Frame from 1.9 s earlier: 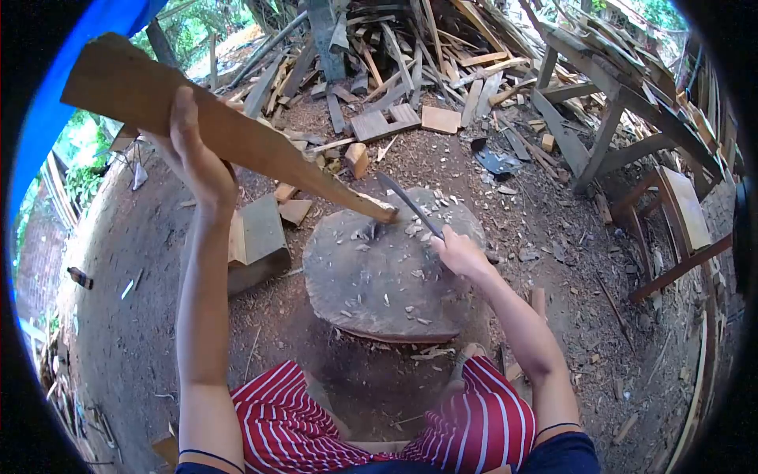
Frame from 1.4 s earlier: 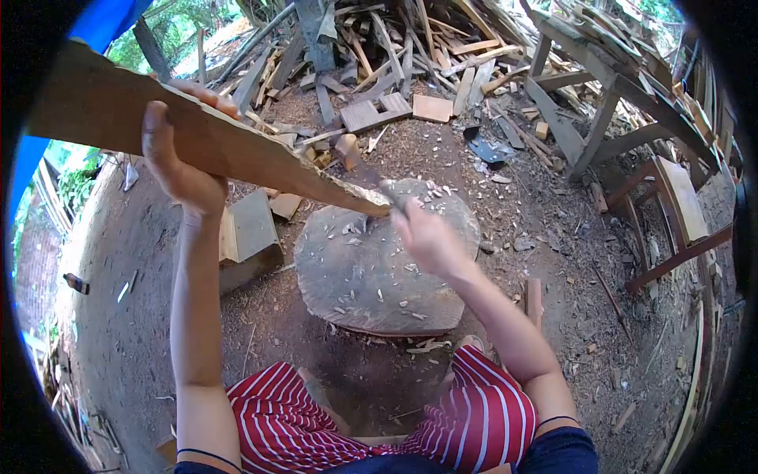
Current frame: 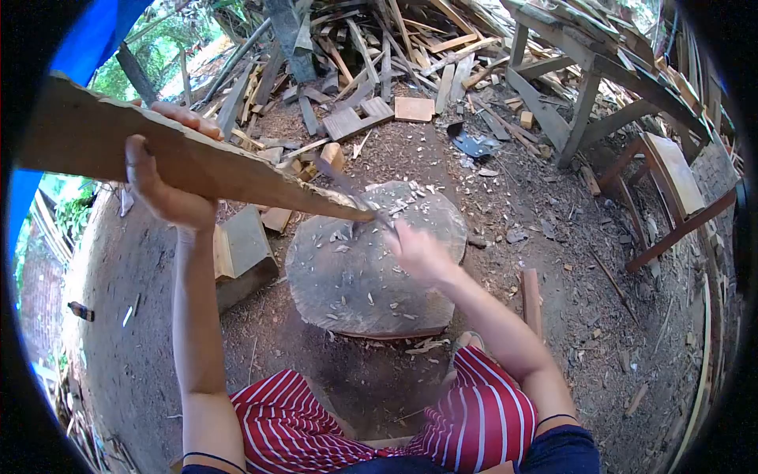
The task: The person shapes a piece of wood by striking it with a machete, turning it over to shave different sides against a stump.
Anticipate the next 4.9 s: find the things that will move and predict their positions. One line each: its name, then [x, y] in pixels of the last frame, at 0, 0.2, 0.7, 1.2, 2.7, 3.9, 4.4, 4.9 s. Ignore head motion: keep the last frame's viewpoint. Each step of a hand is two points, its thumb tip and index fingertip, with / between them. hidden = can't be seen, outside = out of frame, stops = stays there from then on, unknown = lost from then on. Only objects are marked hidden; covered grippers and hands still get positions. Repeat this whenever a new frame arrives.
tapered piece of wood: [201, 166] [197, 163] [189, 156] [195, 150] [166, 152] [174, 166] [171, 160] [178, 160]
long-handled hooked machete: [396, 233] [400, 230] [392, 232] [387, 146] [332, 208] [355, 231] [363, 236] [316, 152]
left hand: [133, 149]/[150, 95] [135, 147]/[156, 109] [142, 134]/[156, 105] [136, 127]/[167, 110] [120, 124]/[113, 116] [118, 150]/[154, 136] [120, 139]/[148, 115] [118, 135]/[148, 124]
right hand: [388, 238]/[402, 228] [390, 232]/[401, 235] [389, 235]/[404, 229] [376, 155]/[386, 145] [340, 210]/[357, 216] [359, 232]/[372, 224] [365, 238]/[378, 232] [329, 161]/[342, 160]

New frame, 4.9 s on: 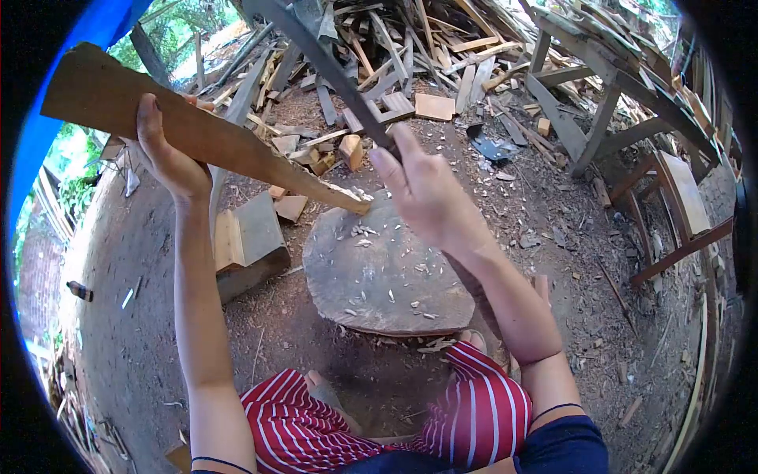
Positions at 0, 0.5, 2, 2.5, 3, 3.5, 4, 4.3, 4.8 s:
tapered piece of wood: [208, 137] [196, 147] [328, 139] [425, 51] [270, 137] [268, 154] [258, 157] [250, 148] [213, 160]
long-handled hooked machete: [388, 145] [408, 226] [520, 352] [520, 352] [520, 352] [482, 257] [498, 241] [501, 233] [401, 188]
left hand: [142, 103]/[176, 95] [131, 122]/[151, 111] [159, 206]/[207, 136] [286, 52]/[269, 22] [208, 71]/[203, 61] [90, 93]/[118, 65] [79, 139]/[124, 87] [87, 94]/[118, 67] [87, 100]/[118, 85]
right hand: [379, 154]/[388, 154] [405, 227]/[416, 231] [411, 115]/[383, 133] [494, 82]/[441, 86] [368, 174]/[368, 149] [453, 241]/[465, 223] [489, 223]/[487, 228] [495, 232]/[492, 205] [378, 202]/[384, 162]

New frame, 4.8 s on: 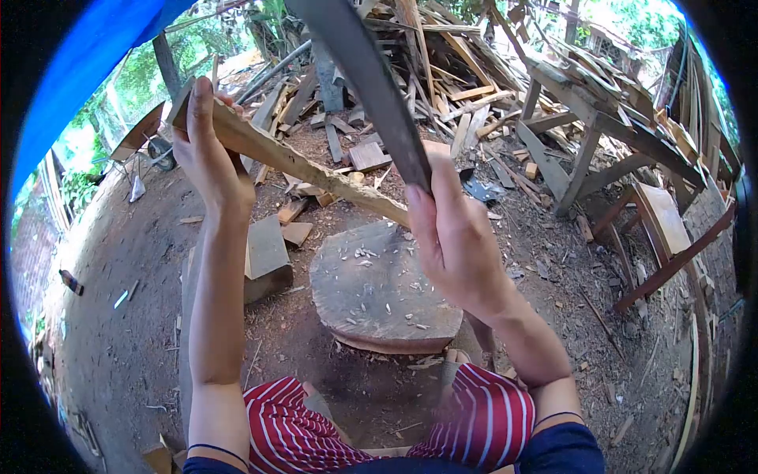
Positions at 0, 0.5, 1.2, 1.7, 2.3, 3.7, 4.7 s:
tapered piece of wood: [284, 160] [271, 182] [284, 186] [294, 190] [271, 198] [295, 193] [295, 188]
long-handled hooked machete: [419, 178] [369, 209] [417, 168] [424, 209] [375, 208] [454, 128] [435, 236]
left hand: [202, 83]/[211, 83] [193, 119]/[195, 119] [215, 112]/[195, 118] [209, 130]/[199, 128] [182, 155]/[178, 147] [223, 143]/[217, 136] [216, 140]/[194, 132]
right hand: [404, 190]/[407, 171] [373, 217]/[380, 207] [388, 188]/[392, 159] [411, 219]/[417, 206] [372, 216]/[378, 194] [414, 160]/[418, 139] [434, 240]/[439, 230]

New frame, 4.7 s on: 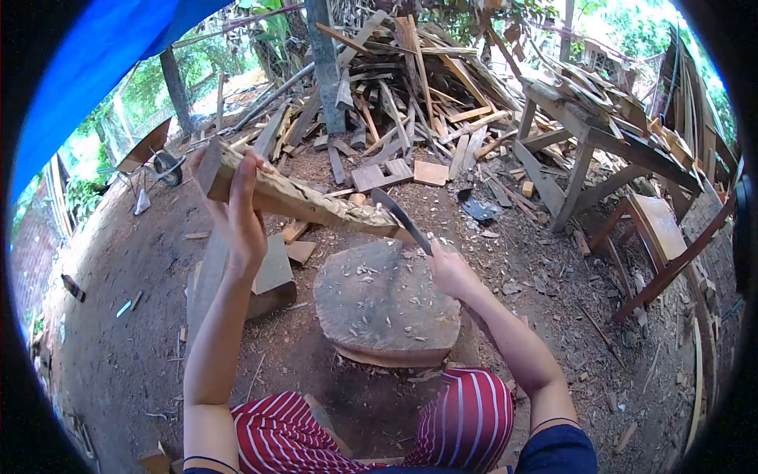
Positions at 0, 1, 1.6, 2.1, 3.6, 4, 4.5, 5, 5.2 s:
tapered piece of wood: [306, 205] [339, 163] [382, 157] [399, 153] [418, 132] [407, 136] [370, 142] [365, 144] [346, 149]
long-handled hooked machete: [431, 251] [414, 229] [465, 147] [452, 223] [500, 153] [434, 227] [418, 234] [445, 170] [419, 244]
left hand: [239, 160]/[217, 152] [300, 89]/[247, 82] [354, 82]/[323, 52] [376, 72]/[343, 45] [420, 30]/[415, 27] [412, 33]/[395, 42] [357, 26]/[334, 32] [348, 28]/[320, 22] [310, 36]/[283, 37]
right hand: [430, 256]/[435, 246] [413, 243]/[420, 227] [462, 161]/[465, 162] [449, 221]/[450, 222] [487, 154]/[482, 153] [434, 234]/[438, 237] [421, 236]/[426, 233] [443, 182]/[447, 179] [421, 248]/[425, 245]

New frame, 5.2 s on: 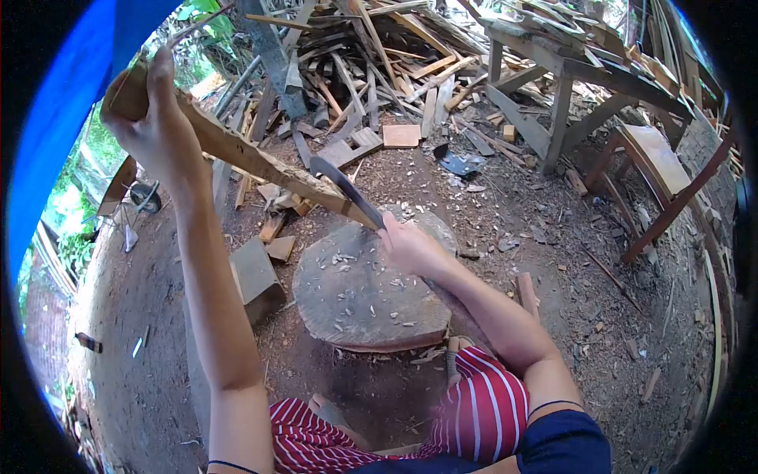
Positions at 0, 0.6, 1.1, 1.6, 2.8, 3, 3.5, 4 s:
tapered piece of wood: [243, 154] [232, 174] [254, 160] [264, 155] [242, 174] [244, 167] [255, 166] [253, 163]
long-handled hooked machete: [381, 225] [375, 224] [376, 149] [384, 110] [353, 180] [364, 134] [394, 169] [378, 213]
left hand: [158, 56]/[141, 66] [144, 93]/[121, 102] [163, 69]/[155, 64] [177, 51]/[167, 58] [146, 95]/[123, 107] [156, 82]/[135, 90] [140, 100]/[149, 77] [163, 82]/[152, 81]
right hand: [384, 230]/[390, 225] [377, 229]/[381, 220] [373, 167]/[381, 155] [376, 124]/[383, 118] [360, 196]/[371, 191] [360, 150]/[370, 147] [394, 179]/[401, 167] [385, 223]/[386, 214]

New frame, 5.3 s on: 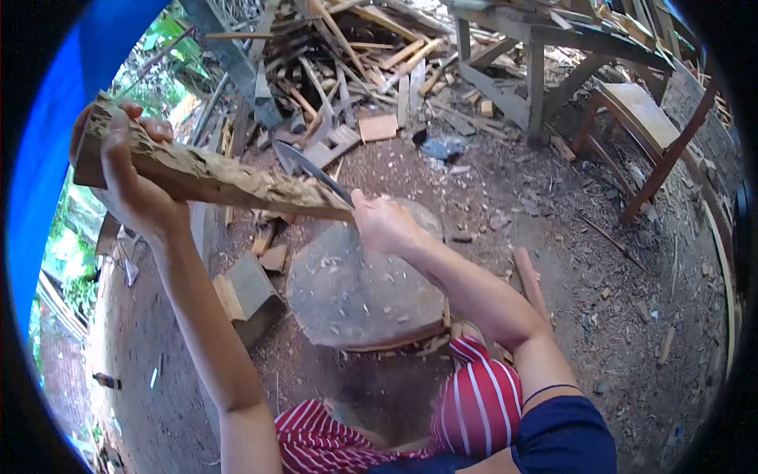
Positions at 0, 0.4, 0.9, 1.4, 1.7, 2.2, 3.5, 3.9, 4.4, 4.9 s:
tapered piece of wood: [219, 180] [218, 168] [215, 190] [186, 235] [187, 247] [196, 256] [293, 218] [311, 192] [295, 182] [277, 185]
long-handled hooked machete: [353, 203] [346, 198] [332, 133] [395, 236] [402, 239] [420, 257] [486, 272] [482, 223] [469, 250] [470, 258]
left hand: [113, 123]/[116, 101] [126, 103]/[123, 90] [98, 159]/[110, 133] [90, 231]/[101, 214] [92, 251]/[102, 228] [101, 260]/[108, 245] [86, 205]/[115, 162] [138, 134]/[166, 93] [151, 118]/[174, 100] [142, 148]/[164, 115]
right hand: [364, 210]/[364, 198] [356, 208]/[359, 193] [334, 150]/[341, 137] [399, 241]/[402, 238] [397, 249]/[404, 236] [421, 273]/[420, 243] [483, 279]/[486, 272] [480, 234]/[482, 224] [468, 256]/[473, 249] [472, 261]/[478, 252]

